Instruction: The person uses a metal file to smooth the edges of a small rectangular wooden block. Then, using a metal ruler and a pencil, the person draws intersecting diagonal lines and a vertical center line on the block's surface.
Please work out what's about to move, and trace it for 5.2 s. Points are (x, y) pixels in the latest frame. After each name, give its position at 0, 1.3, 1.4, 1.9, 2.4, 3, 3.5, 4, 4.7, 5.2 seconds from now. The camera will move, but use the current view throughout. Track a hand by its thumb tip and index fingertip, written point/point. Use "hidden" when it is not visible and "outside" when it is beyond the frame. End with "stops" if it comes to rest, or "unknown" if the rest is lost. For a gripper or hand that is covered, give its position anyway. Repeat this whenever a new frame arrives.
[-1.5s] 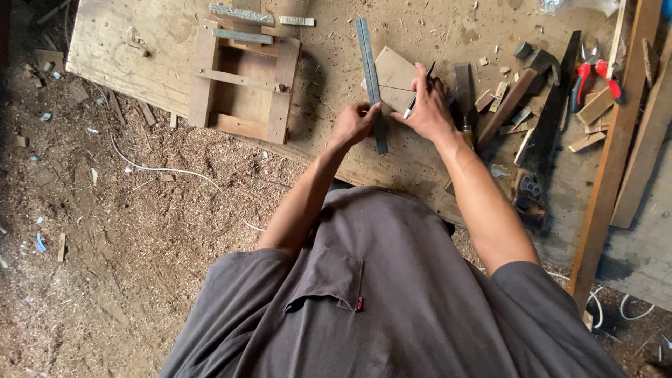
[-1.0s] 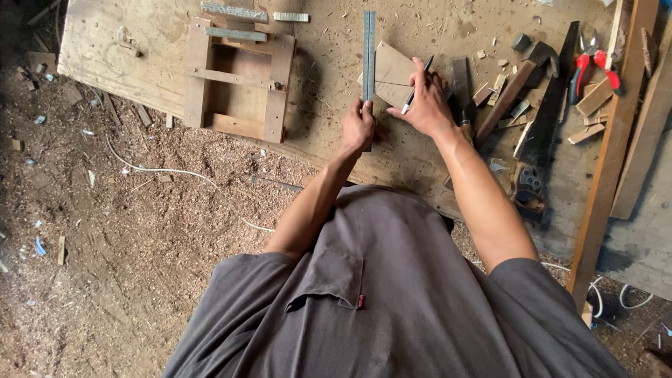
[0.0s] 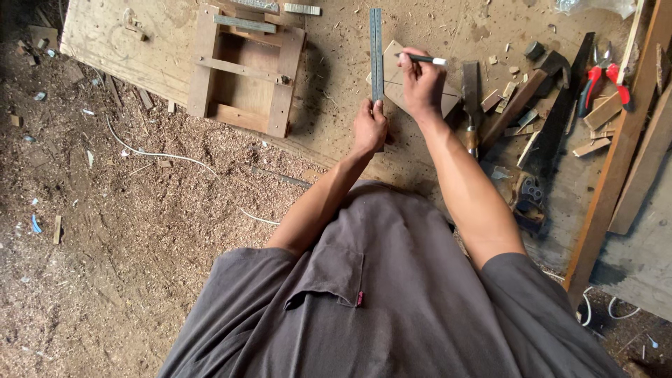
metal ruler: (377, 80) (378, 73) (378, 74) (379, 75) (379, 78) (378, 79) (354, 67) (383, 90) (387, 102) (387, 102)
small rectangular wooden block: (404, 81) (404, 81) (404, 81) (404, 81) (404, 81) (404, 81) (411, 83) (386, 91) stops
black pencil with white end: (420, 58) (398, 52) (397, 51) (396, 59) (400, 85) (409, 114) (448, 100) (434, 119) (422, 121) (423, 121)
left hand: (379, 101)/(380, 111) (379, 100)/(380, 108) (380, 100)/(379, 107) (380, 100)/(380, 107) (381, 102)/(380, 107) (378, 102)/(375, 103) (355, 96)/(358, 106) (372, 113)/(374, 120) (379, 123)/(373, 128) (371, 133)/(371, 141)
right hand: (404, 54)/(401, 50) (385, 52)/(387, 53) (385, 52)/(387, 54) (386, 61)/(388, 63) (388, 86)/(388, 86) (401, 99)/(400, 90) (415, 113)/(450, 81) (418, 111)/(431, 109) (407, 119)/(420, 108) (409, 118)/(421, 107)

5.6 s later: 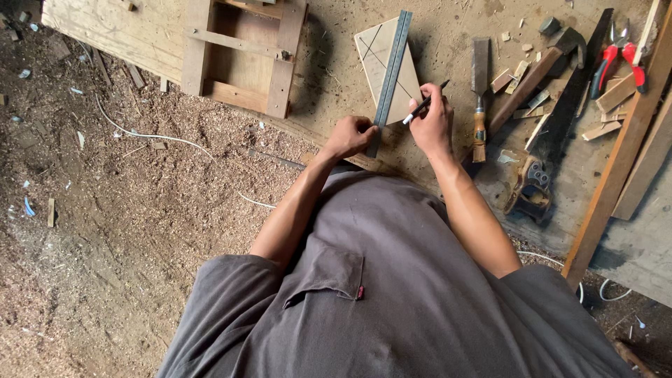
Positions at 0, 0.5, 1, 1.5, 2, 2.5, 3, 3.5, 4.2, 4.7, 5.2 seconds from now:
black pencil with white end: (425, 103) (426, 104) (425, 102) (426, 102) (430, 101) (429, 98) (431, 99) (429, 98) (427, 40) (415, 33) (412, 33)
left hand: (376, 127)/(376, 129) (376, 128)/(377, 129) (377, 129)/(382, 130) (375, 132)/(376, 135) (371, 124)/(372, 123) (359, 84)/(371, 41) (379, 116)/(387, 42) (378, 117)/(385, 38) (378, 117)/(384, 34) (386, 108)/(381, 37) (381, 109)/(381, 33)
right hand: (412, 101)/(423, 89) (413, 101)/(423, 88) (414, 100)/(423, 88) (414, 99)/(424, 88) (414, 99)/(427, 88) (414, 97)/(426, 84) (416, 95)/(426, 84) (414, 97)/(424, 84) (413, 31)/(416, 26) (402, 31)/(405, 27) (399, 30)/(401, 27)

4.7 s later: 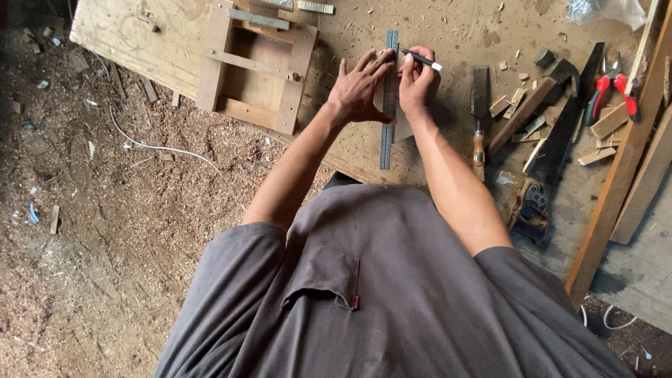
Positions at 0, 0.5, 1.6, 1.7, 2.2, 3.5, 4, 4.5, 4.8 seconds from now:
black pencil with white end: (420, 59) (417, 59) (417, 59) (417, 58) (417, 57) (410, 77) (406, 128) (406, 150) (415, 146)
left hand: (391, 127)/(388, 61) (386, 128)/(388, 58) (386, 130)/(386, 50) (386, 129)/(386, 50) (386, 129)/(385, 50) (386, 129)/(383, 46) (385, 131)/(387, 57) (386, 130)/(386, 58) (385, 125)/(388, 51)
right hand: (408, 57)/(410, 53) (405, 56)/(407, 53) (406, 55)/(409, 52) (406, 55)/(409, 52) (407, 55)/(409, 51) (401, 75)/(401, 70) (397, 122)/(400, 116) (397, 145)/(399, 139) (405, 142)/(406, 136)

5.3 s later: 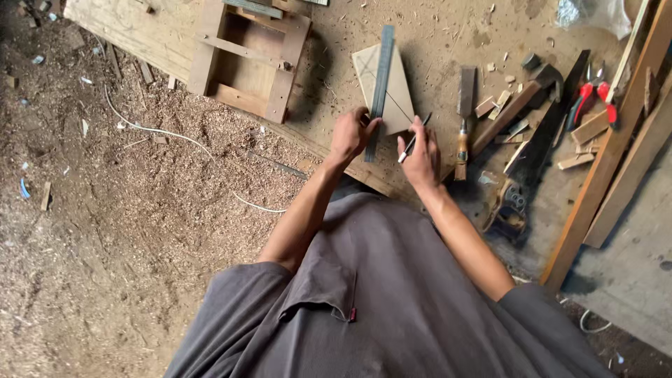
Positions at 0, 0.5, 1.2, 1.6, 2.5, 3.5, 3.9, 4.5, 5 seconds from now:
metal ruler: (379, 92) (401, 86) (401, 101) (405, 110) (410, 113) (381, 125) (387, 127) (398, 117) (393, 108)
small rectangular wooden block: (384, 87) (402, 93) (409, 93) (407, 94) (404, 96) (393, 89) (392, 114) (377, 117) (378, 114)
black pencil with white end: (414, 139) (403, 166) (420, 157) (418, 157) (423, 154) (417, 148) (423, 145) (446, 127) (433, 135)
left hand: (381, 118)/(371, 115) (371, 112)/(368, 102) (385, 136)/(379, 125) (389, 143)/(376, 134) (386, 141)/(380, 147) (358, 122)/(359, 118) (347, 115)/(346, 106) (331, 110)/(337, 94) (388, 119)/(342, 75)
right hand: (400, 138)/(415, 121) (388, 169)/(400, 160) (410, 147)/(419, 141) (408, 147)/(417, 138) (412, 145)/(414, 144) (401, 150)/(407, 137) (409, 146)/(411, 132) (421, 136)/(439, 116) (411, 134)/(424, 129)

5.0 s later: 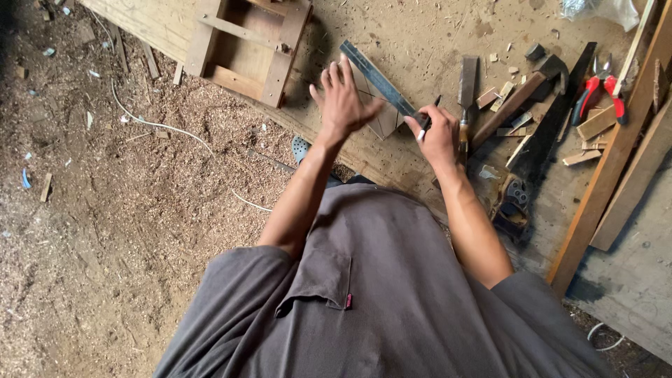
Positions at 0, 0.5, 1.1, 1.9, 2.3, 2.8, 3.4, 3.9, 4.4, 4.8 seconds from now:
small rectangular wooden block: (374, 97) (381, 89) (381, 78) (376, 78) stops
black pencil with white end: (428, 119) (427, 116) (423, 125) (422, 125) (439, 52) (406, 33) (406, 33) (410, 49) (422, 99) (424, 113)
left hand: (383, 102)/(338, 56) (376, 122)/(373, 46) (400, 119)/(388, 48) (395, 129)/(387, 47) (396, 128)/(386, 46) (392, 126)/(385, 46) (393, 126)/(385, 46) (394, 128)/(385, 47) (394, 122)/(387, 46) (397, 120)/(384, 46)
right hand: (407, 117)/(419, 112) (414, 109)/(416, 101) (410, 118)/(410, 111) (409, 116)/(412, 108) (419, 52)/(416, 48) (395, 32)/(395, 29) (394, 31)/(392, 29) (399, 50)/(397, 48) (412, 97)/(412, 95) (413, 113)/(413, 109)

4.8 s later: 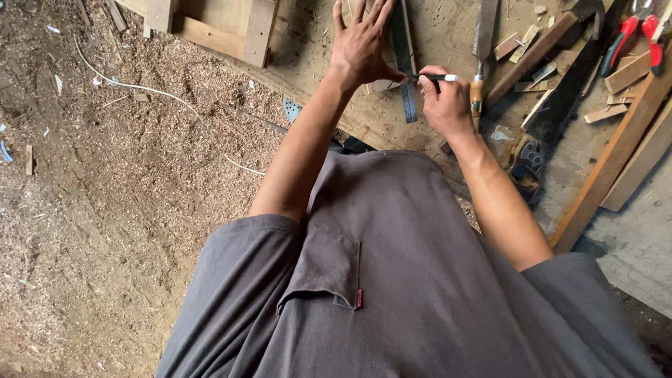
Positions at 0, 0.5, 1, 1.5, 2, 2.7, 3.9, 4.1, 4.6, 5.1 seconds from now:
metal ruler: (403, 50) (399, 35) (447, 38) (398, 41) stops
black pencil with white end: (436, 77) (429, 97) (446, 99) (420, 99) (440, 91) outside outside outside (426, 21) (436, 65)
left hand: (403, 85)/outside (383, 28)/outside (363, 43)/(359, 46) (401, 52)/outside (403, 65)/outside (403, 76)/outside stops
right hand: (422, 77)/(422, 73) (407, 99)/(424, 91) (429, 90)/(444, 93) (407, 93)/(417, 92) (438, 77)/(445, 61) outside outside outside (414, 19)/(413, 24) (423, 63)/(424, 66)

